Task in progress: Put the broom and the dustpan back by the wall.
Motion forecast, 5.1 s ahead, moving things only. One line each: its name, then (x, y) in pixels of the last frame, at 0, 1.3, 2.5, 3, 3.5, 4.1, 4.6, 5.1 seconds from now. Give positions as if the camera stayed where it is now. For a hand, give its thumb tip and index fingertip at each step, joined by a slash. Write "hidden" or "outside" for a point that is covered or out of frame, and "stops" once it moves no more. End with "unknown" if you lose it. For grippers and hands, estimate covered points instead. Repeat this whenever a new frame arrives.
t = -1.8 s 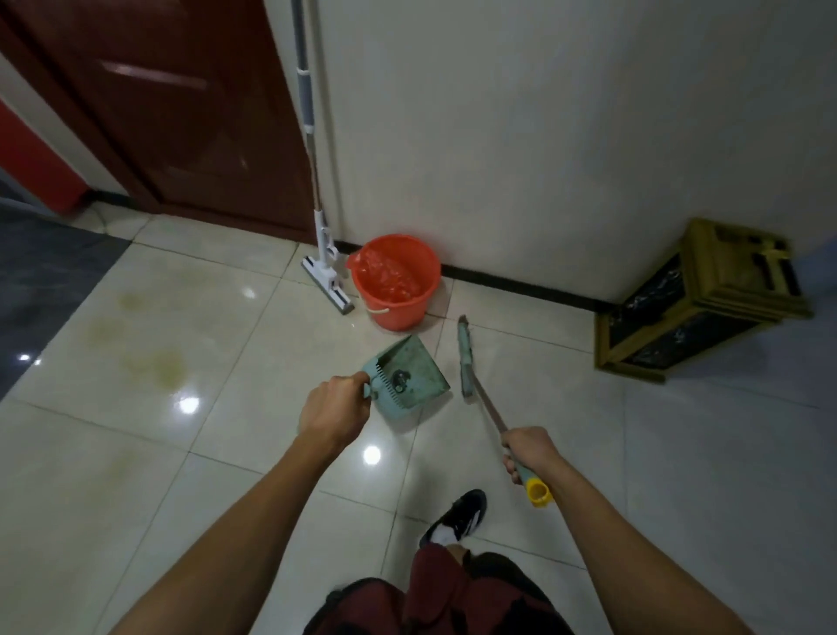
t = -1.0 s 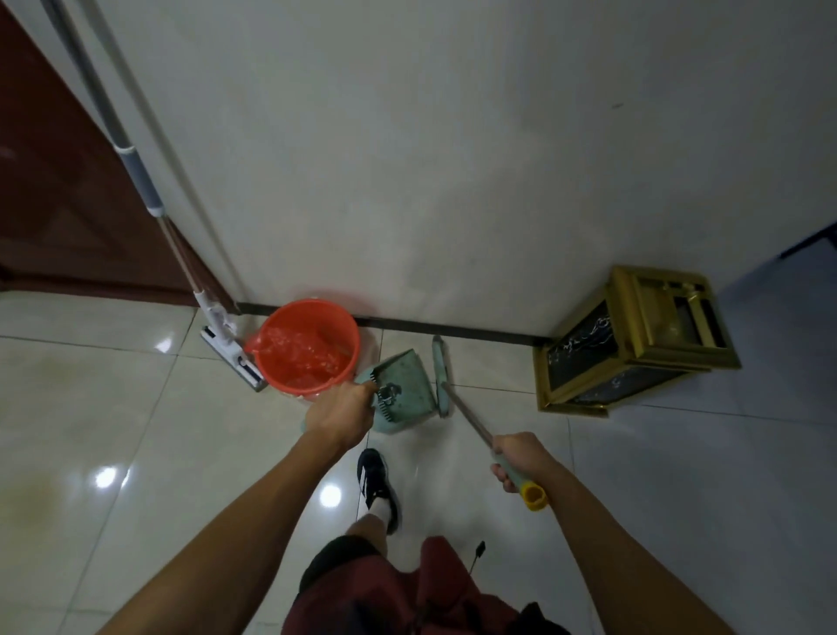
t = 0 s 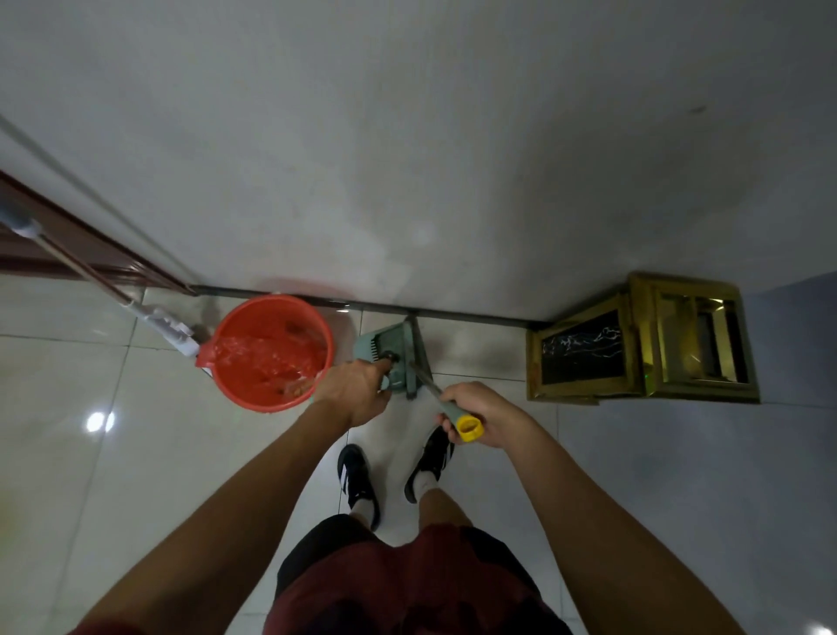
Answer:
green broom with yellow tip: (434, 390) (413, 403) (408, 394) (386, 350) (390, 333) (391, 324) (402, 335) (380, 343)
left hand: (388, 387)/(383, 372) (390, 434)/(402, 390) (408, 416)/(418, 389) (396, 357)/(385, 358) (398, 332)/(387, 349) (402, 323)/(396, 338) (400, 343)/(386, 330) (255, 509)/(258, 498)
right hand: (444, 400)/(439, 407) (410, 414)/(407, 423) (459, 417)/(465, 404) (472, 396)/(471, 398) (467, 360)/(469, 366) (473, 349)/(469, 346) (463, 386)/(459, 377) (337, 490)/(333, 461)

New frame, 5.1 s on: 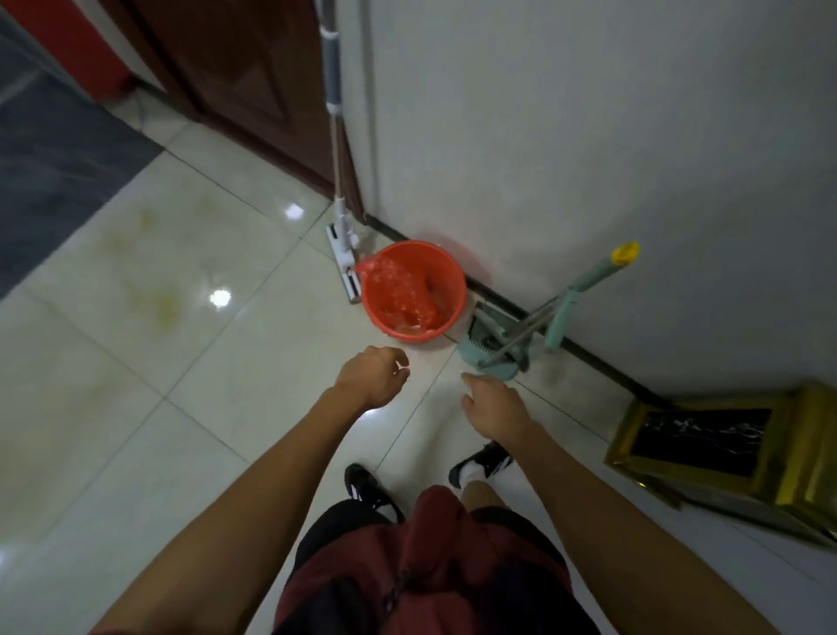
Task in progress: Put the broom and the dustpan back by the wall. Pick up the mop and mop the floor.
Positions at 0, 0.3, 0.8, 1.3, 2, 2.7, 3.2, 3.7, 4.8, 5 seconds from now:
white sponge mop with metal pole: (332, 76) (332, 76) (332, 76) (332, 76) (351, 42) (276, 134) (247, 250) (238, 398) (294, 472) (290, 488)
left hand: (406, 367)/(404, 364) (279, 370)/(282, 365) (234, 274)/(236, 263) (245, 126)/(253, 115) (323, 34)/(339, 38) (261, 137)/(274, 127) (210, 253)/(232, 254) (217, 393)/(233, 380) (286, 464)/(284, 462) (280, 483)/(279, 474)
right hand: (466, 393)/(466, 373) (358, 369)/(365, 351) (333, 260)/(336, 266) (328, 115)/(342, 115) outside (231, 88)/(239, 98) (189, 262)/(188, 265) (145, 458)/(146, 451) (257, 541)/(265, 526) (253, 566)/(260, 551)

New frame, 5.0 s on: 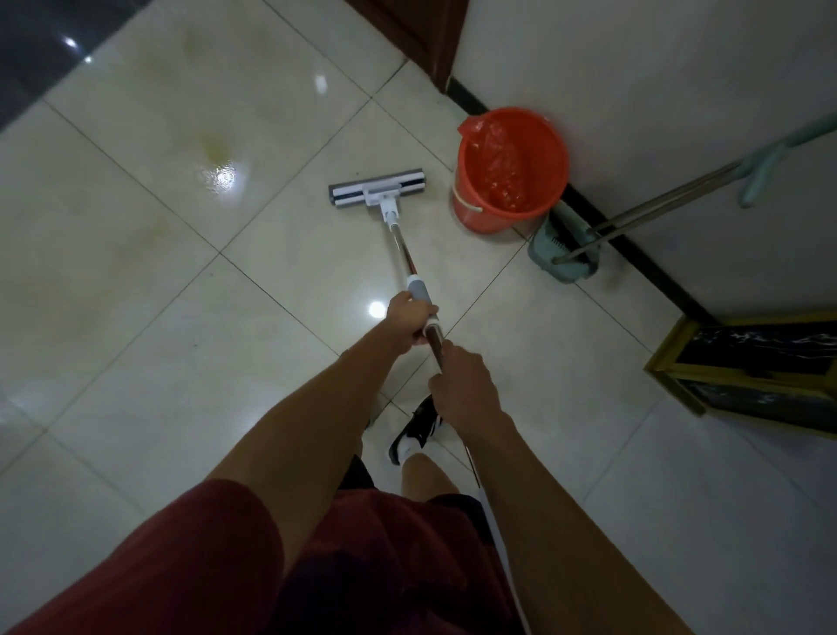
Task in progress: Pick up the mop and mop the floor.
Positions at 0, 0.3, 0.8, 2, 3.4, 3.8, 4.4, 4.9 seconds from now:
white sponge mop with metal pole: (430, 323) (404, 349) (254, 389) outside outside outside outside (142, 395)
left hand: (436, 311)/(424, 307) (406, 330)/(392, 321) (258, 364)/(250, 368) (12, 300)/(14, 310) outside outside outside (137, 380)/(155, 382)
right hand: (441, 369)/(441, 360) (428, 396)/(423, 386) (284, 424)/(275, 413) outside/(7, 315) outside outside outside (169, 415)/(165, 406)

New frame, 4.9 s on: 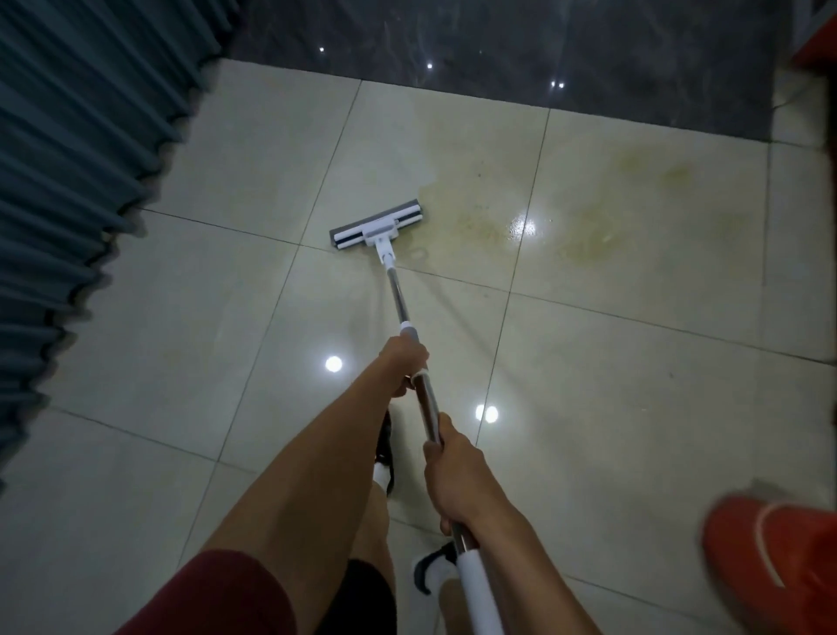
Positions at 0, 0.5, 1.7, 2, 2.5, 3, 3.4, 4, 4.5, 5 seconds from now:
white sponge mop with metal pole: (420, 374) (365, 484) outside outside (385, 493) (410, 334) (438, 214) (419, 40) (406, 24) (346, 132)
left hand: (420, 348)/(420, 358) (378, 445)/(377, 448) outside outside/(413, 590) (406, 457)/(397, 430) (429, 314)/(417, 299) (451, 201)/(438, 196) (435, 49)/(429, 51) (426, 31)/(422, 46) (373, 141)/(373, 147)
right hand: (432, 437)/(429, 415) (350, 580)/(366, 537) outside outside (352, 572)/(383, 525) (387, 360)/(406, 338) (426, 213)/(438, 203) (403, 28)/(407, 34) (384, 1)/(392, 6) (307, 112)/(327, 120)

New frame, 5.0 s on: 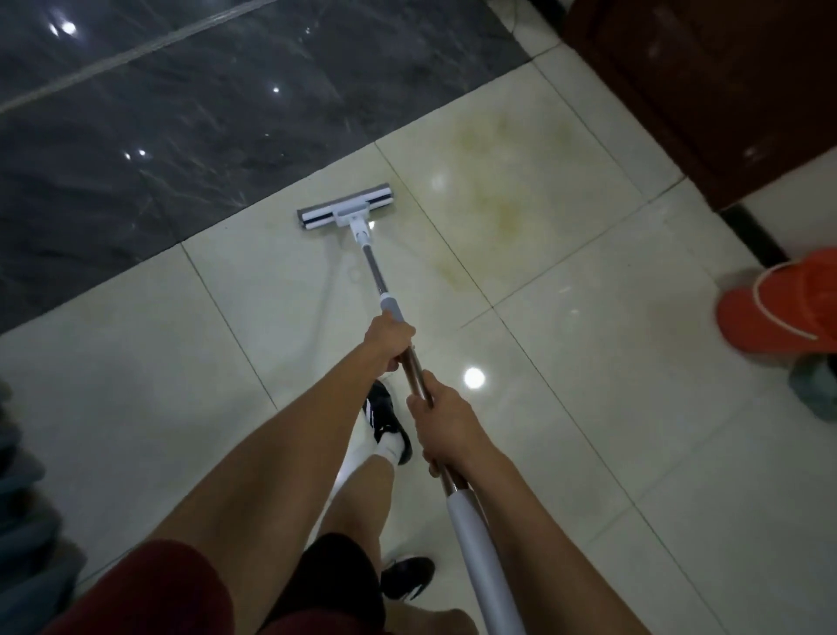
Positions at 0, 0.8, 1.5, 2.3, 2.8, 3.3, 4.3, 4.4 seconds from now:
white sponge mop with metal pole: (408, 356) (489, 513) (434, 296) (417, 271) (373, 457) (374, 631) (473, 378) (485, 347)
left hand: (409, 333)/(404, 335) (491, 477)/(474, 458) (446, 277)/(428, 264) (428, 266)/(420, 266) (393, 432)/(386, 431) (390, 586)/(384, 551) (485, 362)/(481, 348) (494, 333)/(492, 328)
right hand: (415, 390)/(413, 372) (500, 590)/(496, 553) (427, 315)/(440, 297) (410, 305)/(415, 289) (355, 520)/(364, 491) outside (468, 409)/(481, 394) (483, 372)/(493, 360)

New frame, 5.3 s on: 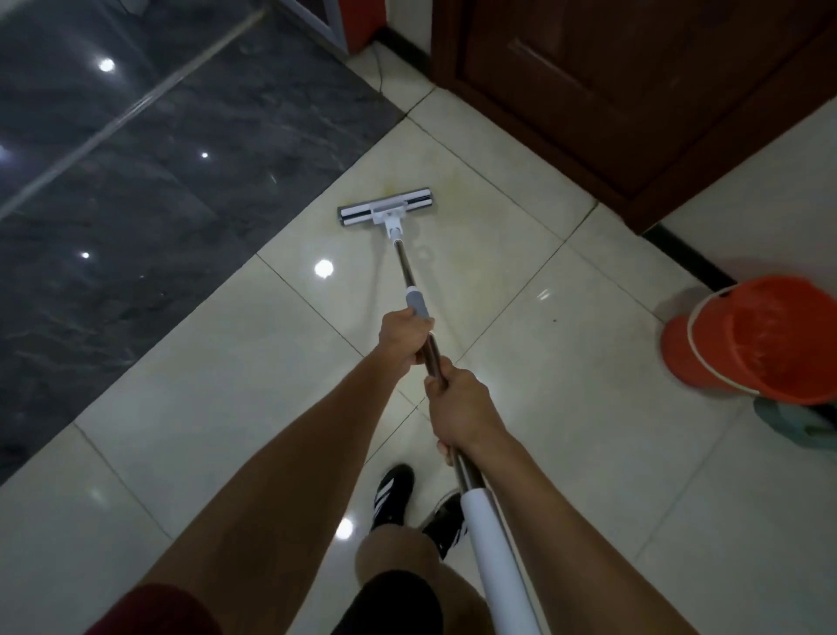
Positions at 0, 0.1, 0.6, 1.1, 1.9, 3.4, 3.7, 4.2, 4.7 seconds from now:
white sponge mop with metal pole: (429, 344) (434, 314) (420, 170) (461, 213) (543, 333) (465, 343) (536, 472) (609, 550) (564, 387)
left hand: (432, 323)/(430, 328) (436, 294)/(434, 297) (419, 160)/(414, 167) (461, 203)/(455, 213) (523, 317)/(525, 320) (462, 320)/(455, 327) (534, 438)/(524, 442) (597, 506)/(590, 498) (553, 360)/(553, 361)
right hand: (433, 372)/(428, 369) (442, 334)/(437, 331) (427, 176)/(424, 183) (480, 227)/(469, 216) (584, 357)/(562, 341) (489, 373)/(480, 360) (567, 530)/(551, 495) (650, 634)/(629, 590) (587, 423)/(576, 399)

